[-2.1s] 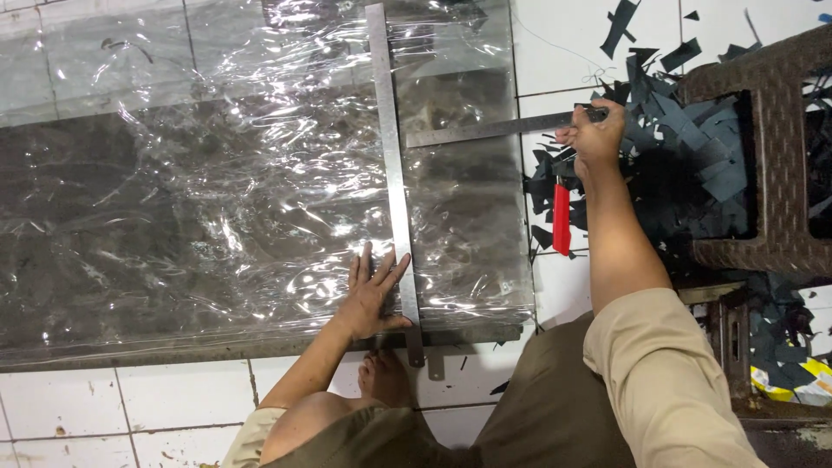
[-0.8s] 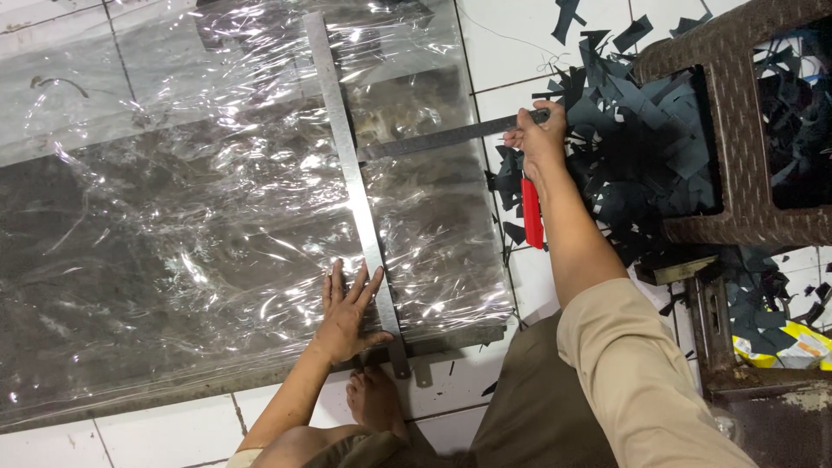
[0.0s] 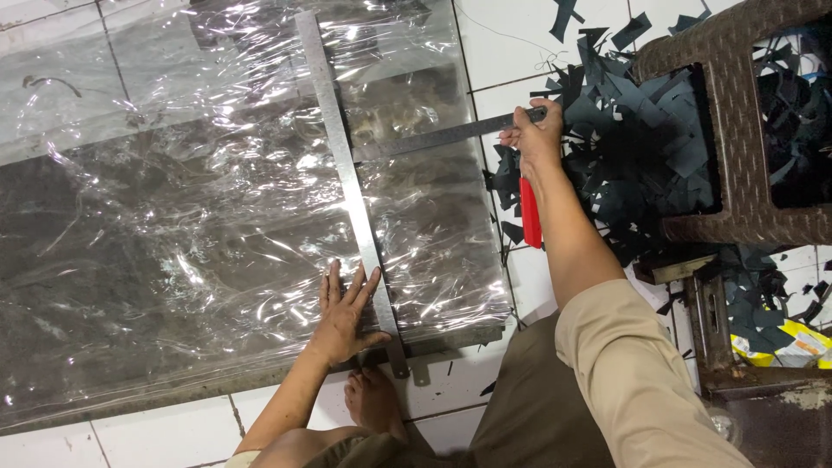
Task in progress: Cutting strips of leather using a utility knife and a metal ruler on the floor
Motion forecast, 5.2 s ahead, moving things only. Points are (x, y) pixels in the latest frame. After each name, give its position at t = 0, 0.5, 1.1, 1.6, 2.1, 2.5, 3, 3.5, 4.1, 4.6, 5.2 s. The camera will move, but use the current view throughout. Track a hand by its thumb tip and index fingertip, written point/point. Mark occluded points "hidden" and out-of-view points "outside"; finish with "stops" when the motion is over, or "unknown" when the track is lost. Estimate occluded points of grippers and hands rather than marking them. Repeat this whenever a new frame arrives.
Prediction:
short steel ruler: (451, 134) (456, 133) (451, 133) (459, 130) (452, 133) (451, 133) (451, 135) (452, 134) (453, 134) (468, 151) (503, 297)
right hand: (524, 108)/(537, 101) (527, 107)/(541, 100) (523, 104)/(537, 96) (534, 104)/(550, 96) (524, 106)/(539, 98) (524, 107)/(538, 100) (525, 107)/(540, 100) (526, 107)/(541, 99) (527, 106)/(542, 98) (542, 130)/(557, 119) (578, 278)/(595, 265)

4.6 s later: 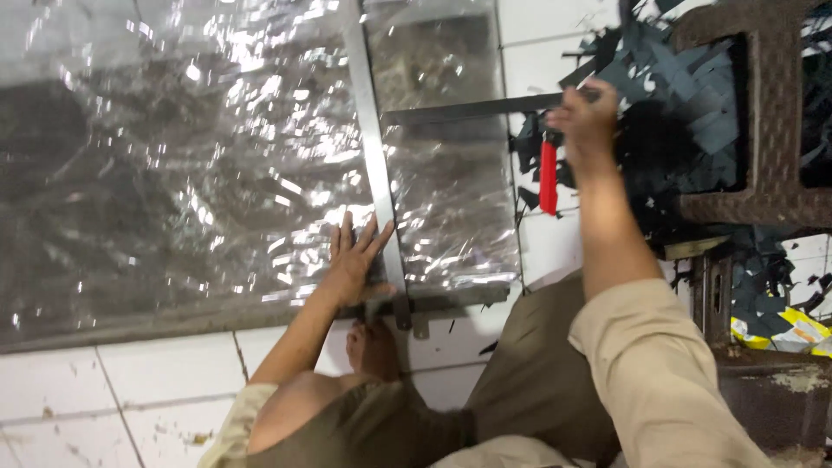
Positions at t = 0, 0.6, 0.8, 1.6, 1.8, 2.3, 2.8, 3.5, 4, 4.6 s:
short steel ruler: (491, 108) (514, 256) (512, 264) (506, 278) (501, 277) (498, 278) (498, 277) (512, 282) (608, 133) (582, 140)
right hand: (572, 90)/(588, 81) (590, 245)/(609, 234) (585, 253)/(607, 243) (579, 270)/(598, 261) (575, 268)/(595, 258) (572, 267)/(591, 261) (570, 268)/(591, 261) (588, 277)/(606, 264) (648, 214)/(652, 217) (533, 179)/(557, 165)

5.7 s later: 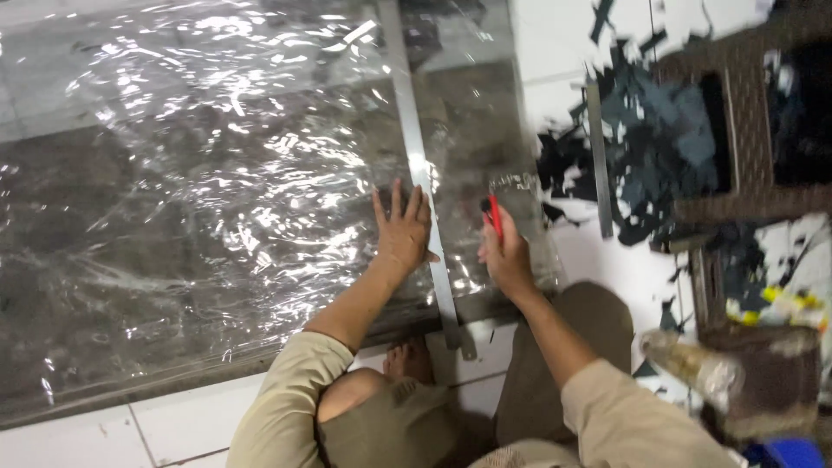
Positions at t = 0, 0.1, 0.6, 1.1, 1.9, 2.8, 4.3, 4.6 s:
red utility knife: (495, 221) (488, 219) (449, 206) (443, 202) (441, 196) (450, 263) (476, 337) (486, 265)
left hand: (437, 263)/(423, 196) (437, 264)/(425, 197) (437, 266)/(423, 196) (435, 265)/(422, 196) (435, 266)/(422, 196) (437, 264)/(424, 195) (440, 262)/(426, 195) (429, 232)/(424, 202)
right hand: (487, 227)/(493, 206) (481, 228)/(485, 201) (450, 226)/(452, 195) (446, 225)/(444, 194) (445, 218)/(442, 190) (455, 289)/(450, 255) (483, 367)/(472, 327) (486, 288)/(480, 253)

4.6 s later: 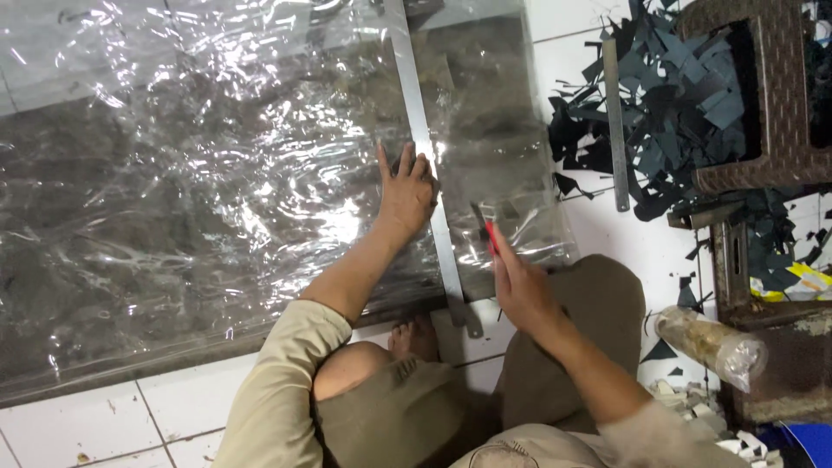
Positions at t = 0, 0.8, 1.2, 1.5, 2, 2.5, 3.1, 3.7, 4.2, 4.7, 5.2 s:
red utility knife: (491, 238) (427, 86) (423, 90) (429, 122) (449, 212) (459, 258) (463, 274) (473, 318) (487, 283) (432, 98) (422, 88)
left hand: (432, 206)/(427, 174) (432, 203)/(412, 116) stops
right hand: (492, 262)/(485, 225) (433, 118)/(430, 78) (431, 121)/(424, 83) (440, 152)/(437, 110) (455, 239)/(453, 200) (469, 284)/(465, 246) (472, 306)/(468, 265) (484, 350)/(474, 314) (494, 311)/(490, 269) (438, 125)/(432, 89) (427, 116)/(426, 79)

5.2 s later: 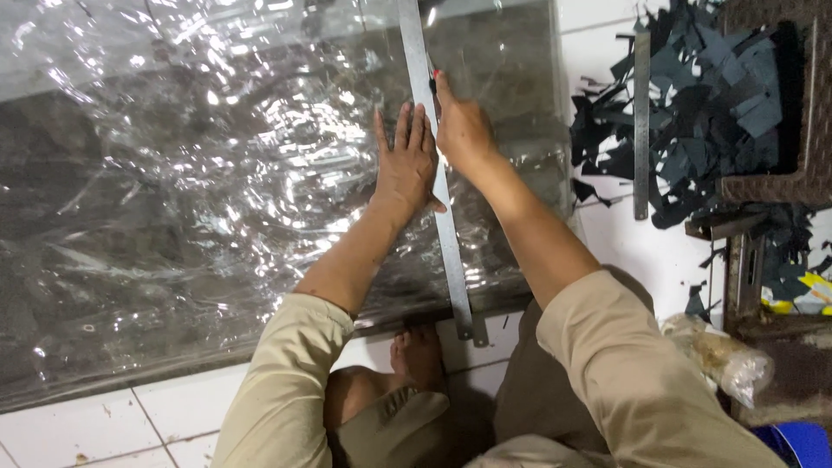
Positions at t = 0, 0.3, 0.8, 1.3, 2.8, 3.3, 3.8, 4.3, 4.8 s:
red utility knife: (437, 85) (444, 142) (455, 202) (464, 252) (495, 320) (451, 105) (438, 105) (446, 161) (456, 214)
right hand: (441, 116)/(442, 74) (453, 176)/(453, 134) (465, 230)/(459, 188) (472, 281)/(471, 241) (512, 362)/(497, 308) (457, 144)/(454, 97) (448, 136)/(443, 94) (452, 200)/(450, 156) (464, 244)/(464, 202)

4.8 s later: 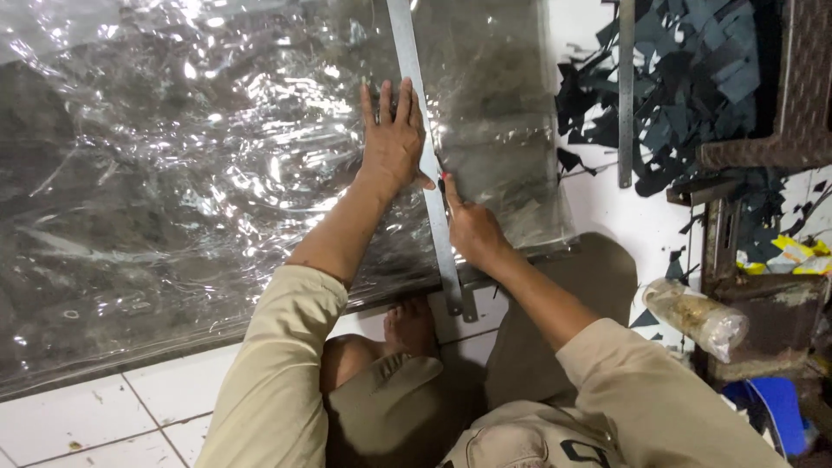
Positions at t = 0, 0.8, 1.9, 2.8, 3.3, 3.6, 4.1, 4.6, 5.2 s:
red utility knife: (446, 186) (470, 299) (473, 171) (427, 82) (440, 156) (455, 236) (469, 299) (473, 303) (536, 273)
right hand: (455, 216)/(453, 173) (485, 335)/(473, 294) (481, 194)/(474, 154) (437, 119)/(431, 71) (449, 191)/(440, 146) (468, 263)/(463, 221) (484, 332)/(473, 292) (489, 333)/(477, 296) (531, 291)/(534, 283)

